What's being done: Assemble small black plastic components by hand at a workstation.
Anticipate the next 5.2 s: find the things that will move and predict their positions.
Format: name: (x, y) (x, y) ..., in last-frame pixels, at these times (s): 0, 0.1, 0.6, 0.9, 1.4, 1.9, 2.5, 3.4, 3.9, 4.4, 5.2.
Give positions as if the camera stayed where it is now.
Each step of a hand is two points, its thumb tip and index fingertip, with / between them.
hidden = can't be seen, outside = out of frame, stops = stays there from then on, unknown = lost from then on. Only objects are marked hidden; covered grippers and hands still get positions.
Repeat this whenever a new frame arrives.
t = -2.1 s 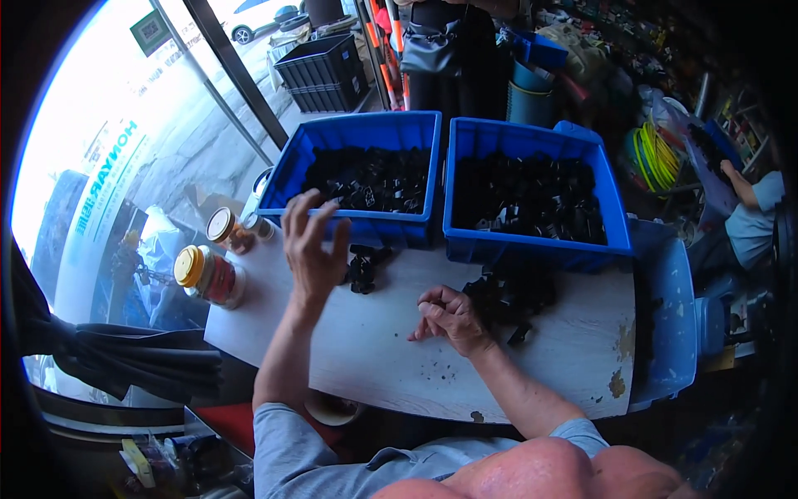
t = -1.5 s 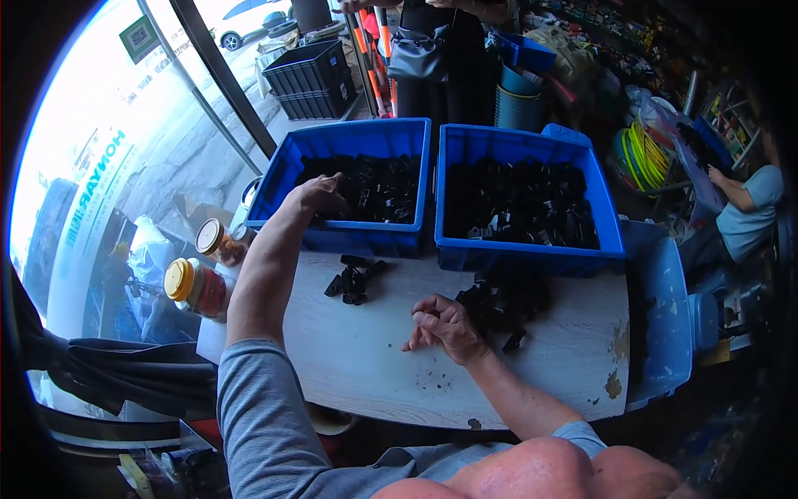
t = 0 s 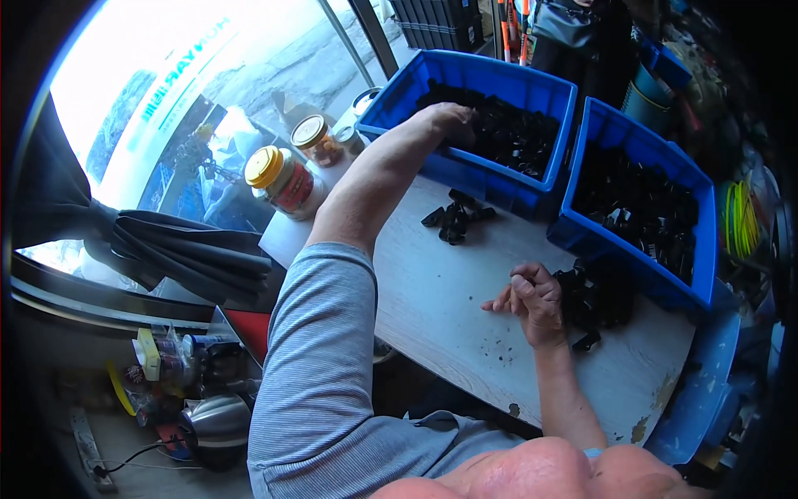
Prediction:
handful of black plastic parts: hidden hidden hidden hidden (465, 124) (454, 68) (446, 212) hidden hidden hidden hidden
left hand: (466, 141)/(478, 112) (467, 144)/(477, 118) (466, 141)/(476, 121) (467, 138)/(474, 127) (471, 133)/(473, 122) (470, 70)/(465, 62) (459, 203)/(454, 186) (505, 148)/(508, 101) (499, 145)/(501, 100) (509, 145)/(515, 110) (503, 148)/(506, 127)

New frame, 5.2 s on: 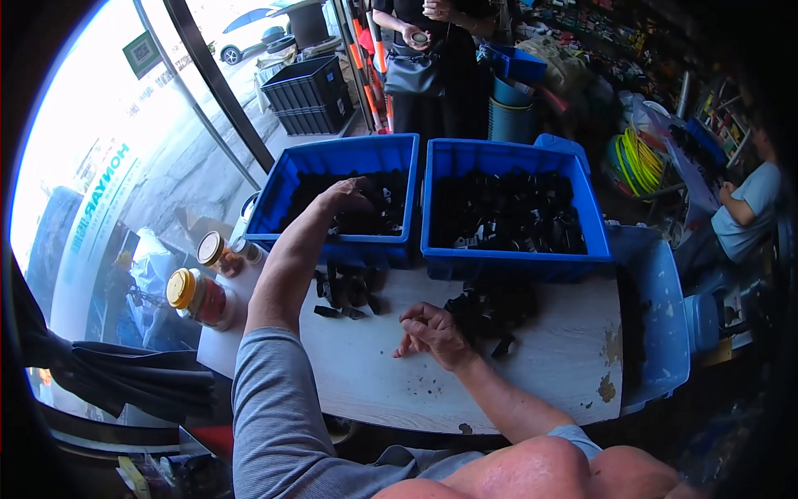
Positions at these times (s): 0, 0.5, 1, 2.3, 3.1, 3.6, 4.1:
handful of black plastic parts: hidden hidden hidden hidden (357, 209) (310, 192) (322, 282)
left hand: (372, 213)/(372, 193) (370, 213)/(369, 189) (373, 211)/(373, 191) (367, 211)/(365, 185) (363, 216)/(367, 200) (335, 197)/(325, 180) (334, 276)/(316, 260)

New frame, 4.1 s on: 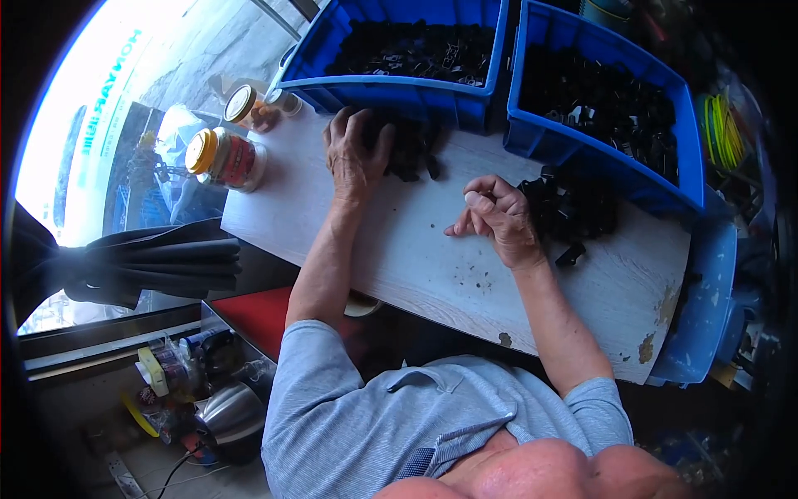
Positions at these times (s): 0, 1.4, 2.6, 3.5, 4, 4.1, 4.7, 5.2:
handful of black plastic parts: hidden hidden (449, 54) (360, 57) (394, 141) hidden hidden hidden
left hand: (389, 129)/(369, 109) (464, 72)/(456, 40) (450, 66)/(453, 52) (384, 53)/(375, 38) (412, 131)/(403, 112) (400, 107)/(391, 87) (382, 87)/(383, 70) (396, 78)/(383, 56)

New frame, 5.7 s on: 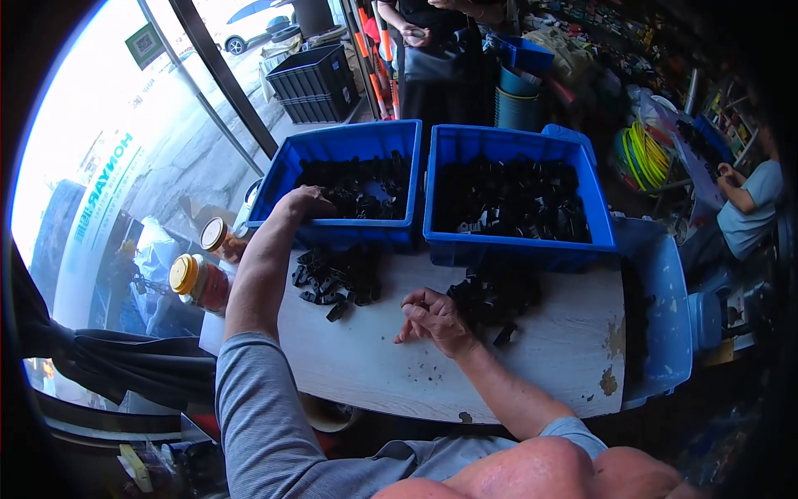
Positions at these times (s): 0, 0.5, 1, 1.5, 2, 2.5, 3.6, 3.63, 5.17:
handful of black plastic parts: hidden (333, 196) (330, 193) (301, 166) (294, 266) hidden hidden hidden hidden
left hand: (340, 208)/(331, 201) (333, 207)/(332, 201) (340, 200)/(334, 183) (319, 169)/(316, 160) (304, 254)/(292, 243) (318, 236)/(295, 220) (384, 221)/(374, 189) (384, 220)/(374, 189) (314, 237)/(298, 230)

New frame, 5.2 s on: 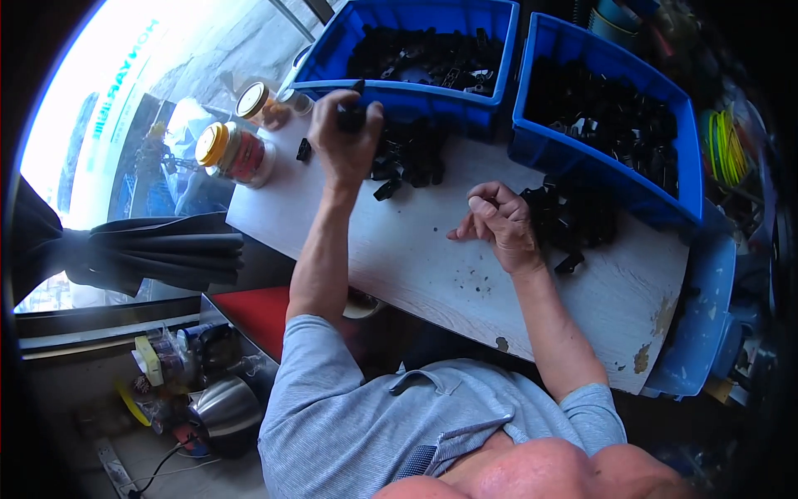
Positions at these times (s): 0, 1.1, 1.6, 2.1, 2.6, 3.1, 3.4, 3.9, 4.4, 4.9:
handful of black plastic parts: hidden hidden hidden hidden hidden hidden (418, 59) (404, 46) (329, 92) (335, 135)
left hand: (374, 105)/(355, 95) (556, 269)/(585, 244) (424, 52)/(394, 24) (432, 73)/(418, 41) (429, 72)/(417, 46) (426, 83)/(428, 57) (425, 75)/(426, 59) (413, 54)/(411, 43) (356, 89)/(344, 74) (350, 129)/(335, 113)

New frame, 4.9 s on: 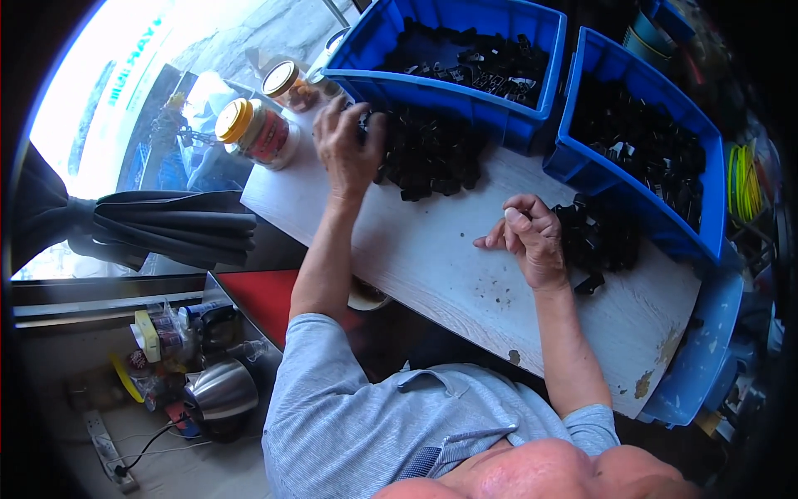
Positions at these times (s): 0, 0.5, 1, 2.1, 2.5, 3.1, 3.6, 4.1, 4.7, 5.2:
handful of black plastic parts: hidden hidden hidden (496, 88) (497, 74) (389, 95) (414, 129) hidden hidden hidden
left hand: (380, 119)/(366, 101) (375, 126)/(367, 115) (491, 70)/(473, 29) (499, 99)/(511, 80) (506, 87)/(508, 73) (410, 85)/(400, 69) (438, 116)/(424, 101) (527, 69)/(516, 23) (509, 84)/(510, 46) (493, 70)/(503, 54)

